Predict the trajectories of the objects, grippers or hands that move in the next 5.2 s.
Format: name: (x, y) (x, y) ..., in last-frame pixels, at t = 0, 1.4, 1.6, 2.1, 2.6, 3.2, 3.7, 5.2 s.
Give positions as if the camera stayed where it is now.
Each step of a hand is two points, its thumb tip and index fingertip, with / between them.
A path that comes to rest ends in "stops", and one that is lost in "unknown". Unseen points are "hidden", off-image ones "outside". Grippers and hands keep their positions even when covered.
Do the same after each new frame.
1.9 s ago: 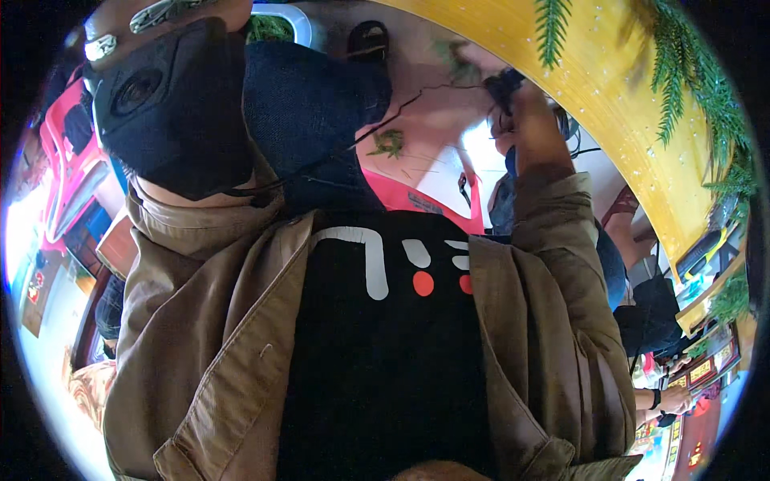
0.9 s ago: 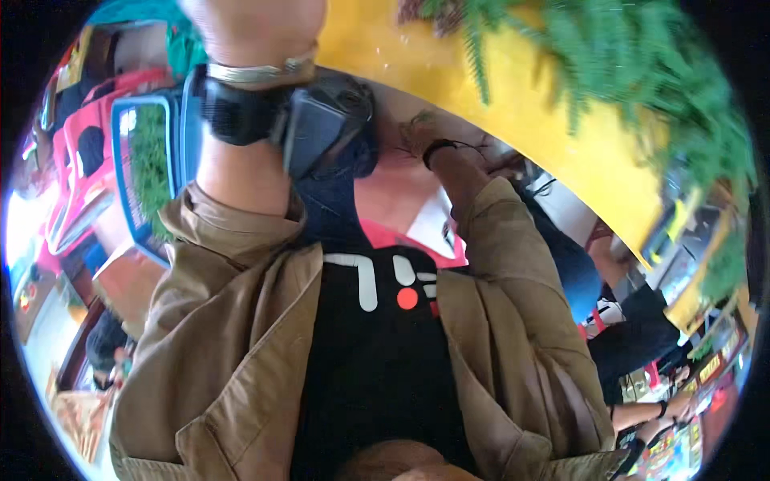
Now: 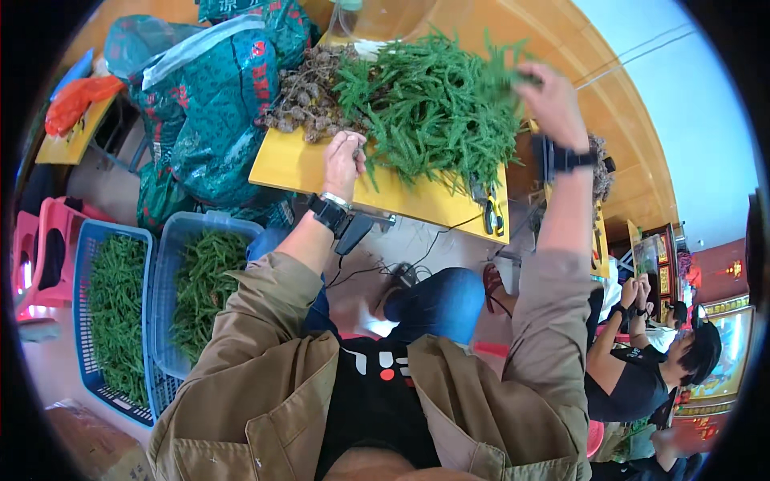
small brown pine cone with wire: hidden (355, 134) (351, 135) (385, 152) (437, 184) (452, 182) (449, 181) (434, 186)
left hand: (354, 134)/(366, 138) (349, 121)/(361, 124) (344, 122)/(357, 125) (387, 135)/(397, 142) (437, 171)/(440, 173) (452, 182)/(459, 173) (451, 184)/(453, 173) (437, 187)/(438, 187)
right hand: (519, 82)/(521, 69) (351, 93)/(352, 83) (381, 80)/(387, 75) (432, 105)/(434, 91) (446, 188)/(448, 180) (459, 188)/(464, 186) (458, 191)/(464, 189) (443, 193)/(445, 185)

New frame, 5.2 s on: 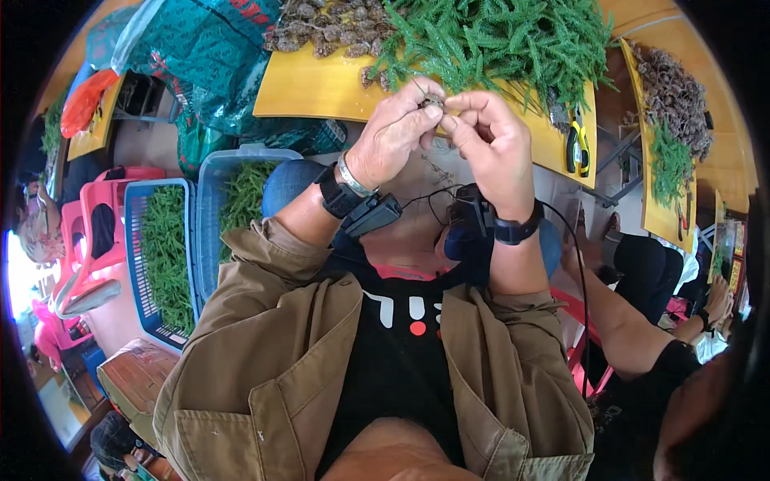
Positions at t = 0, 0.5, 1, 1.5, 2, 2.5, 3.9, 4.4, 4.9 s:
small brown pine cone with wire: (433, 105) (443, 107) (461, 117) (479, 129) (456, 100) (437, 112) (441, 102) (446, 116) (449, 119)
left hand: (433, 105)/(444, 104) (447, 113)/(450, 109) (477, 131)/(479, 130) (488, 136)/(484, 140) (463, 106)/(469, 111) (429, 88)/(445, 101) (433, 92)/(453, 90) (448, 88)/(462, 107) (451, 94)/(469, 113)
right hand: (452, 116)/(454, 101) (463, 113)/(461, 98) (473, 103)/(478, 100) (492, 99)/(490, 108) (483, 93)/(480, 91) (453, 120)/(459, 118) (467, 109)/(473, 108) (466, 113)/(464, 96) (469, 110)/(468, 102)

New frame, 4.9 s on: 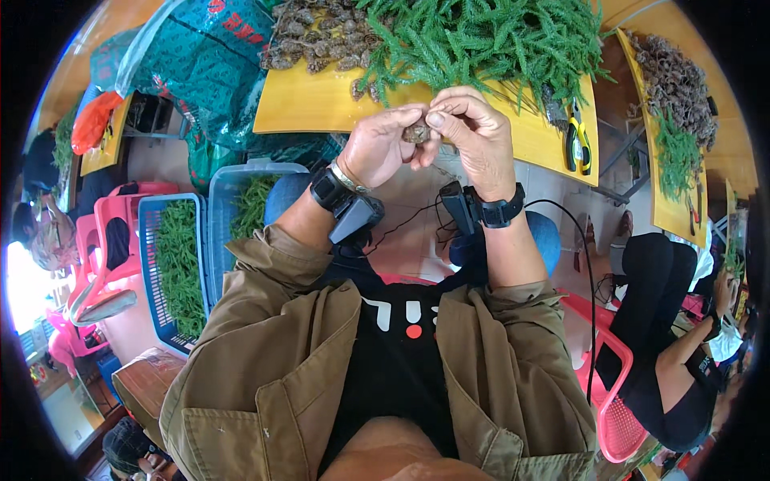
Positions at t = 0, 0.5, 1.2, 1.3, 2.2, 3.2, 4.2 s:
small brown pine cone with wire: (416, 131) (410, 133) hidden hidden hidden (537, 166) (522, 275)
left hand: (416, 106)/(437, 123) (409, 113)/(424, 133) (408, 119)/(416, 133) (407, 118)/(417, 130) (429, 167)/(425, 151) (428, 80)/(421, 71) (417, 126)/(449, 136)
right hand: (435, 119)/(434, 112) (432, 120)/(434, 119) (423, 129)/(424, 124) (424, 125)/(426, 121) (446, 149)/(447, 155) (560, 156)/(555, 163) (560, 262)/(560, 250)

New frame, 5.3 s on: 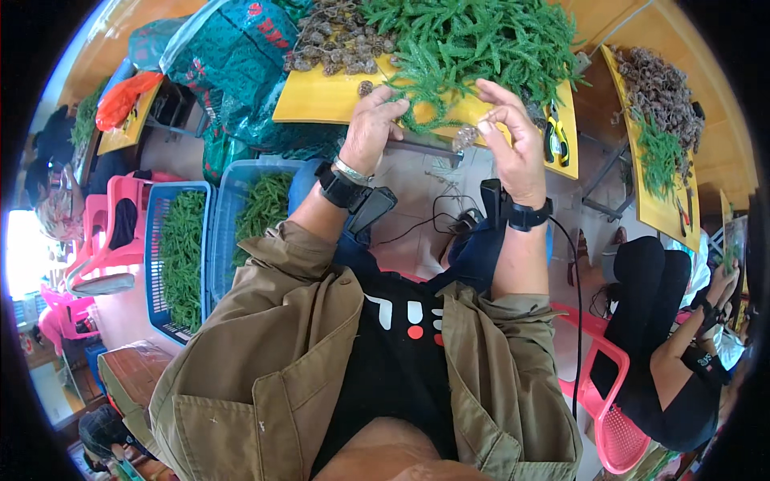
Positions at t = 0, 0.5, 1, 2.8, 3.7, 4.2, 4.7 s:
small brown pine cone with wire: (464, 138) (443, 141) (421, 147) (425, 146) (433, 146) (436, 146) (417, 159)
green artificial fir sprig: (427, 102) (440, 99) (423, 112) (408, 118) (413, 125) (410, 129) (401, 113)
left hand: (405, 103)/(410, 95) (394, 100)/(400, 82) (408, 113)/(419, 88) (386, 101)/(395, 99) (409, 130)/(411, 120) (405, 121)/(406, 118) (379, 99)/(385, 99)
right hand: (482, 120)/(483, 122) (459, 136)/(463, 131) (437, 144)/(437, 138) (439, 138)/(444, 136) (451, 137)/(455, 136) (450, 137)/(452, 137) (429, 145)/(433, 146)

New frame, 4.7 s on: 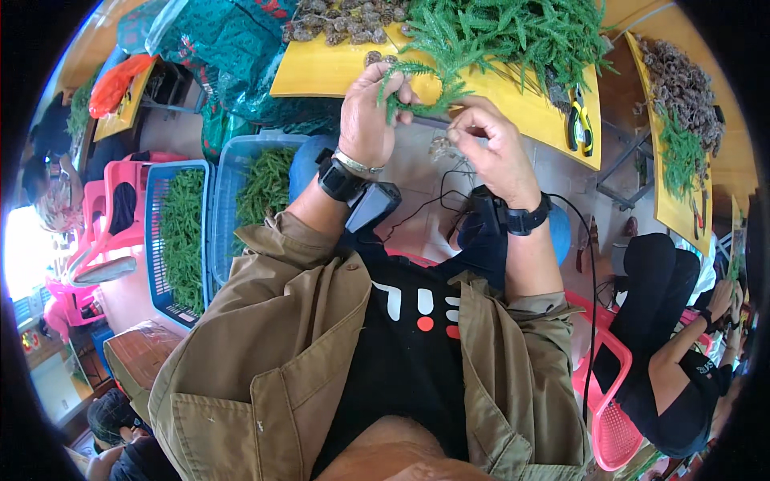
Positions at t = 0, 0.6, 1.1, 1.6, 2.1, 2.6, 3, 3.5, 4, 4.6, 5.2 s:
small brown pine cone with wire: (440, 148) (462, 133) (477, 137) (489, 135) (476, 134) (447, 138) (444, 140) (440, 132) (439, 133) (448, 133) (461, 146)
green artificial fir sprig: (422, 91) (447, 99) (466, 103) (479, 107) (447, 103) (448, 115) (441, 115) (442, 107) (447, 105) (441, 108) (462, 115)
left hand: (395, 72)/(403, 73) (422, 89)/(433, 83) (431, 99)/(434, 72) (460, 140)/(463, 107) (428, 96)/(433, 96) (449, 106)/(445, 105) (437, 109)/(431, 101) (434, 104)/(439, 89) (433, 100)/(443, 88) (433, 104)/(427, 93) (456, 118)/(456, 105)
right hand: (456, 132)/(461, 134) (478, 122)/(480, 123) (496, 121)/(495, 120) (512, 120)/(508, 117) (491, 124)/(491, 127) (465, 127)/(470, 122) (460, 129)/(465, 124) (456, 122)/(463, 119) (457, 126)/(460, 124) (467, 123)/(469, 119) (472, 137)/(473, 136)

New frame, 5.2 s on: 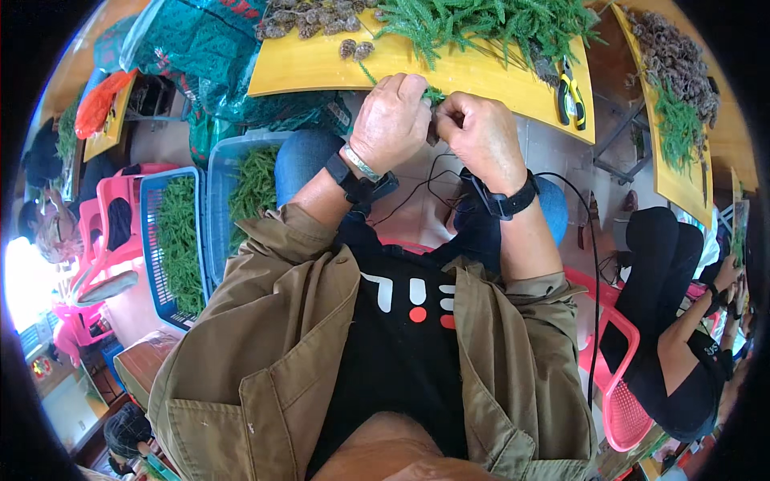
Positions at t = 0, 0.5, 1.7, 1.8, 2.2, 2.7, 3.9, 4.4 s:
small brown pine cone with wire: (433, 130) (437, 128) (413, 152) (412, 152) (408, 154) (407, 161) hidden (455, 115)
green artificial fir sprig: (431, 96) (436, 102) (417, 156) (417, 156) (415, 157) (413, 168) (416, 141) (439, 99)
left hand: (424, 100)/(423, 86) (425, 106)/(425, 95) (423, 136)/(436, 123) (423, 137)/(436, 126) (419, 137)/(430, 129) (419, 146)/(437, 138) (428, 117)/(446, 98) (451, 110)/(447, 90)
right hand: (445, 119)/(447, 118) (445, 114)/(450, 113) (438, 119)/(436, 116) (436, 121)/(435, 120) (428, 121)/(430, 117) (436, 137)/(437, 126) (441, 117)/(445, 114) (461, 94)/(468, 90)

